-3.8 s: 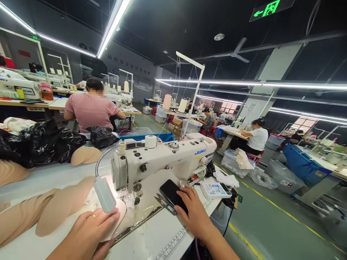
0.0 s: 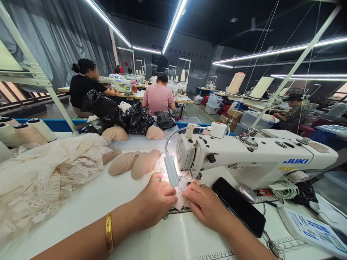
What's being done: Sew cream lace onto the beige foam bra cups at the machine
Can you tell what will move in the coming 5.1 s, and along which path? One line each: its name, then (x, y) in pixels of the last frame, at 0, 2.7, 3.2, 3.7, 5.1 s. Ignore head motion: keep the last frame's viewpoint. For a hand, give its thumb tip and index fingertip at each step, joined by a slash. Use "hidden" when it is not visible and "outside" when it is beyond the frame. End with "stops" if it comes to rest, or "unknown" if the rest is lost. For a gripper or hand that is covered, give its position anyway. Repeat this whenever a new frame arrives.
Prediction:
lace-covered beige bra cup: (178, 194) (168, 189) (162, 185) (162, 183) hidden
left hand: (175, 201)/(177, 208) (177, 197)/(178, 203) (183, 196)/(189, 194) unknown
right hand: (200, 198)/(192, 201) (196, 193)/(189, 194) stops

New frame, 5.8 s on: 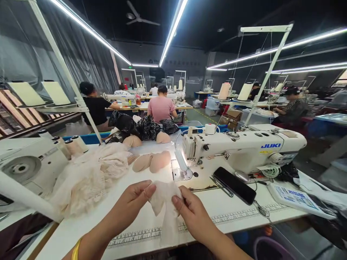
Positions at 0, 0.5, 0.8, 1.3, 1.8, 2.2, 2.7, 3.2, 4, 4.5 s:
cream lace piece: (167, 206) (181, 226) (172, 215) (160, 200) (163, 200) (166, 200) (172, 196) (178, 215) (165, 220) (165, 203)
dark thread snips: (221, 185) (221, 185) (214, 182) (207, 193) (205, 195) (177, 201) (214, 189) (224, 190) stops
left hand: (163, 185)/(160, 204) (174, 219)/(175, 234) unknown
right hand: (181, 196)/(180, 202) (180, 223)/(182, 212) (219, 185)/(218, 182) (213, 194)/(213, 192) (213, 188)/(214, 196) (188, 200)/(189, 209) (220, 191)/(220, 183) (192, 195)/(188, 195) (186, 197)/(185, 202) (183, 186)/(186, 193)

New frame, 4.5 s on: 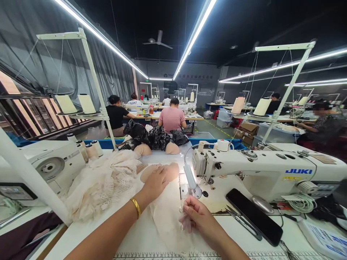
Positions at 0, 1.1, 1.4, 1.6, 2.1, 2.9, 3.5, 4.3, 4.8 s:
cream lace piece: (171, 220) (177, 236) (179, 202) (173, 185) (190, 200) (191, 200) (186, 195) stops
beige foam bra cup: (169, 173) (178, 231) (179, 204) (173, 186) (189, 202) (191, 202) (189, 199) stops
left hand: (174, 182)/(178, 171) (187, 236)/(195, 215) (173, 201)/(172, 207) (166, 192)/(171, 181) (188, 203)/(189, 208) (199, 203)/(199, 208) (201, 198)/(199, 200) unknown
right hand: (191, 204)/(194, 212) (189, 223)/(190, 227) (201, 204)/(201, 210) (199, 206)/(192, 210) (210, 202)/(200, 204) (212, 205)/(204, 209) (212, 203)/(203, 203) (210, 203)/(203, 204) (211, 200)/(206, 203)

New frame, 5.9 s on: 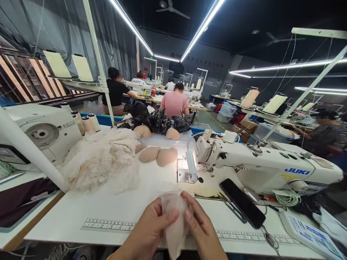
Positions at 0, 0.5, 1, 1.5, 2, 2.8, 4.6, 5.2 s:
cream lace piece: (175, 220) (180, 212) (183, 209) (185, 207) (183, 197) (196, 203) (192, 191) (193, 187)
beige foam bra cup: (175, 222) (181, 213) (183, 211) (185, 209) (184, 198) (194, 191) (191, 184) (193, 180)
metal tweezers: (237, 212) (237, 212) (237, 212) (237, 212) (237, 212) hidden hidden (210, 184)
left hand: (187, 206)/(189, 197) (181, 195)/(182, 193) (188, 194)/(186, 198) (189, 188)/(193, 191) (192, 181)/(195, 183) (182, 204)/(195, 205) unknown
right hand: (197, 212)/(190, 199) (203, 201)/(203, 193) (212, 197)/(207, 190) (200, 206)/(206, 187) (198, 217)/(205, 187) (208, 185)/(200, 188) (214, 185)/(206, 185) (215, 178)/(209, 178)

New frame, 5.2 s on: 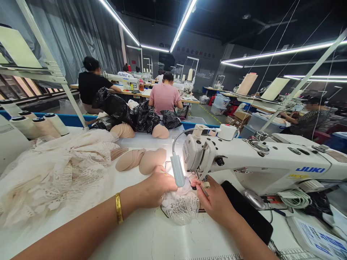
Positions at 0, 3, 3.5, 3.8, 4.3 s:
cream lace piece: (181, 201) (177, 188) (176, 188) (177, 187) (171, 181)
beige foam bra cup: (180, 193) (176, 191) (176, 191) (178, 191) (173, 185)
right hand: (208, 186)/(201, 187) (204, 184)/(201, 186) (204, 185)/(201, 185) (204, 187)/(199, 186) (199, 201)/(194, 209)

